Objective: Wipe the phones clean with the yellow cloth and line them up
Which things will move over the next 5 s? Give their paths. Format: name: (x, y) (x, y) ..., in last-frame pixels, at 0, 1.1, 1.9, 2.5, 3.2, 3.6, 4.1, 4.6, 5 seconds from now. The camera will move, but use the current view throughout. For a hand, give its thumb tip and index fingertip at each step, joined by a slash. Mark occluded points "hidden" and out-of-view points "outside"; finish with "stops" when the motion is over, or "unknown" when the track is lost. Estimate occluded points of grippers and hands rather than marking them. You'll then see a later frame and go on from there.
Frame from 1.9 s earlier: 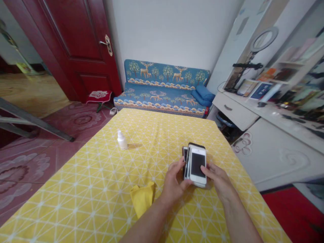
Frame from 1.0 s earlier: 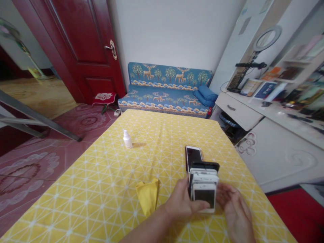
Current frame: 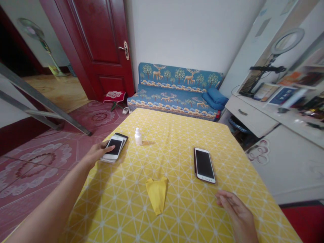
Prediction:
small white iPhone: (113, 148) (124, 144) (124, 144) (124, 144) (124, 144) (124, 144) (124, 144) (127, 141) (128, 143)
phone in black case: (120, 136) (131, 135) stops
stack of large phones: (204, 165) (204, 165) (199, 169) (170, 154) (101, 177) (100, 179) (97, 184) stops
left hand: (117, 147)/(116, 144) (170, 161)/(168, 150) (202, 181)/(197, 167) (166, 160)/(161, 146) (92, 175)/(90, 169) unknown
right hand: (221, 197)/(220, 194) (204, 161)/(207, 162) (198, 175)/(202, 166) (228, 173)/(213, 162) (219, 168)/(204, 163) (217, 167)/(203, 165) (213, 167)/(202, 165) (209, 166)/(200, 165) (205, 166)/(199, 166)

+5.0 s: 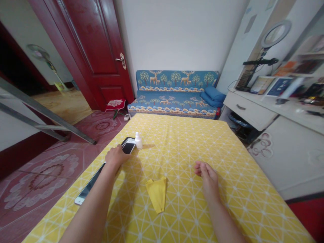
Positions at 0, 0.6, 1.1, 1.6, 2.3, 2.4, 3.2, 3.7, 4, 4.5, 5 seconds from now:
small white iPhone: (128, 147) (133, 175) (175, 161) (182, 174) (177, 164) (180, 165) (180, 166) (174, 163) (177, 168) (188, 179) (188, 181)
yellow cloth: (156, 192) (154, 191) (192, 168) (187, 167) (173, 171) (176, 168) (176, 174) (182, 166) (178, 168) (195, 161) (197, 163)
left hand: (131, 155)/(122, 149) (132, 185)/(127, 176) (176, 170)/(175, 159) (179, 175)/(181, 168) (172, 170)/(174, 165) (173, 171)/(177, 168) (178, 178)/(178, 163) (174, 171)/(175, 161) (175, 171)/(178, 166) (184, 181)/(191, 176) (184, 181)/(190, 179)
right hand: (202, 164)/(197, 164) (147, 220)/(145, 195) (193, 166)/(192, 166) (189, 168)/(187, 160) (176, 178)/(169, 172) (181, 174)/(175, 167) (184, 180)/(177, 174) (187, 172)/(183, 167) (183, 174)/(179, 168) (201, 168)/(196, 162) (201, 169)/(198, 163)

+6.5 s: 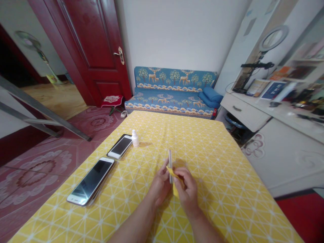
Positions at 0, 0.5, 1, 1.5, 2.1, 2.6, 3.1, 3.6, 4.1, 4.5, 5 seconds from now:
small white iPhone: (171, 166) (177, 178) (170, 172) (157, 163) (174, 165) (199, 145) stops
yellow cloth: (173, 175) (174, 166) (173, 165) (162, 188) (174, 195) (174, 195) (174, 195) (169, 197) (166, 186) stops
left hand: (171, 169)/(172, 162) (173, 173)/(183, 177) (164, 165)/(173, 165) (151, 160)/(159, 158) (169, 167)/(170, 157) (173, 171)/(177, 167) (174, 171)/(178, 168) (159, 163)/(162, 158) (125, 149)/(114, 139) (127, 147)/(120, 138) (140, 137)/(132, 128)
right hand: (176, 178)/(174, 175) (181, 174)/(176, 165) (182, 172)/(174, 164) (171, 185)/(164, 188) (173, 172)/(173, 168) (200, 146)/(199, 147) (199, 146)/(200, 148) (161, 204)/(162, 194) (163, 187)/(162, 185) stops

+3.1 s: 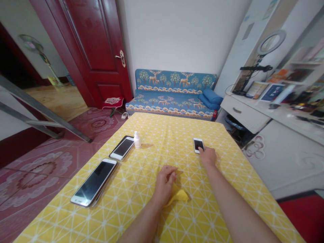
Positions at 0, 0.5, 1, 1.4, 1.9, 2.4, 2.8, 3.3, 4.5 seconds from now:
medium white phone: (123, 148) (123, 148) (123, 148) (123, 148) (123, 148) (123, 148) (128, 144) (128, 150) (147, 163)
yellow cloth: (179, 196) (172, 198) (169, 186) (169, 186) (169, 185) (170, 184) (170, 184) hidden (169, 184)
small white spray bottle: (137, 140) (137, 140) (137, 140) (137, 140) (141, 137) (146, 135) stops
left hand: (176, 172)/(180, 170) (161, 164)/(163, 159) (127, 151)/(116, 140) (129, 149)/(122, 139) (142, 139)/(134, 129) (145, 141)/(137, 130) (128, 150)/(122, 138) (130, 158)/(122, 150) (149, 139)/(147, 134)
right hand: (200, 147)/(201, 149) (164, 205)/(165, 196) (165, 188)/(164, 186) (166, 186)/(165, 185) stops

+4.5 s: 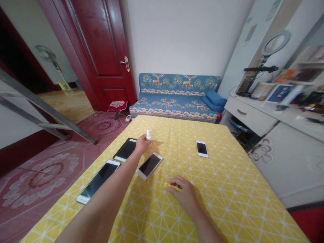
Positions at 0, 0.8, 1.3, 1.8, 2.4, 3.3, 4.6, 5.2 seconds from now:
medium white phone: (150, 165) (150, 165) (150, 165) (150, 165) (154, 164) (176, 166) (180, 170) (189, 175)
yellow cloth: (171, 186) (171, 185) (170, 185) (170, 185) (172, 182) (172, 176) (167, 181) (168, 175)
small white spray bottle: (148, 138) (110, 141) (110, 142) stops
left hand: (152, 141)/(150, 136) (114, 144)/(111, 143) unknown
right hand: (169, 187)/(168, 186) (169, 185)/(169, 184) (169, 185)/(169, 184) (169, 185)/(169, 185) (172, 182)/(171, 181) (175, 181)/(171, 182) (176, 187)/(170, 182) (178, 178)/(170, 173)

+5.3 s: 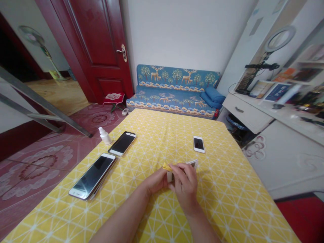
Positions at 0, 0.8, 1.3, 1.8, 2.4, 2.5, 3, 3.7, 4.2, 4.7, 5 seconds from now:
medium white phone: (184, 169) (183, 178) (179, 164) (171, 154) (182, 162) (183, 167) (179, 165) (177, 177) (174, 171) (168, 162) (165, 159)
yellow cloth: (167, 167) (197, 161) (199, 161) (174, 163) (173, 162) (178, 161) (187, 166) (185, 163) (193, 160) (169, 163) (162, 169)
left hand: (175, 167)/(181, 174) (175, 178)/(188, 169) (171, 170)/(177, 157) (170, 165)/(170, 151) (179, 175)/(181, 167) (180, 179)/(184, 166) (177, 175)/(182, 163) (176, 168)/(186, 179) (169, 164)/(183, 168) (162, 158)/(168, 159) (160, 157)/(168, 157)
right hand: (176, 171)/(170, 166) (201, 158)/(198, 156) (202, 160)/(203, 156) (179, 165)/(175, 163) (179, 168)/(173, 163) (181, 166)/(176, 161) (188, 164)/(188, 161) (188, 164)/(185, 159) (197, 161)/(194, 158) (176, 170)/(171, 165) (170, 174)/(163, 170)

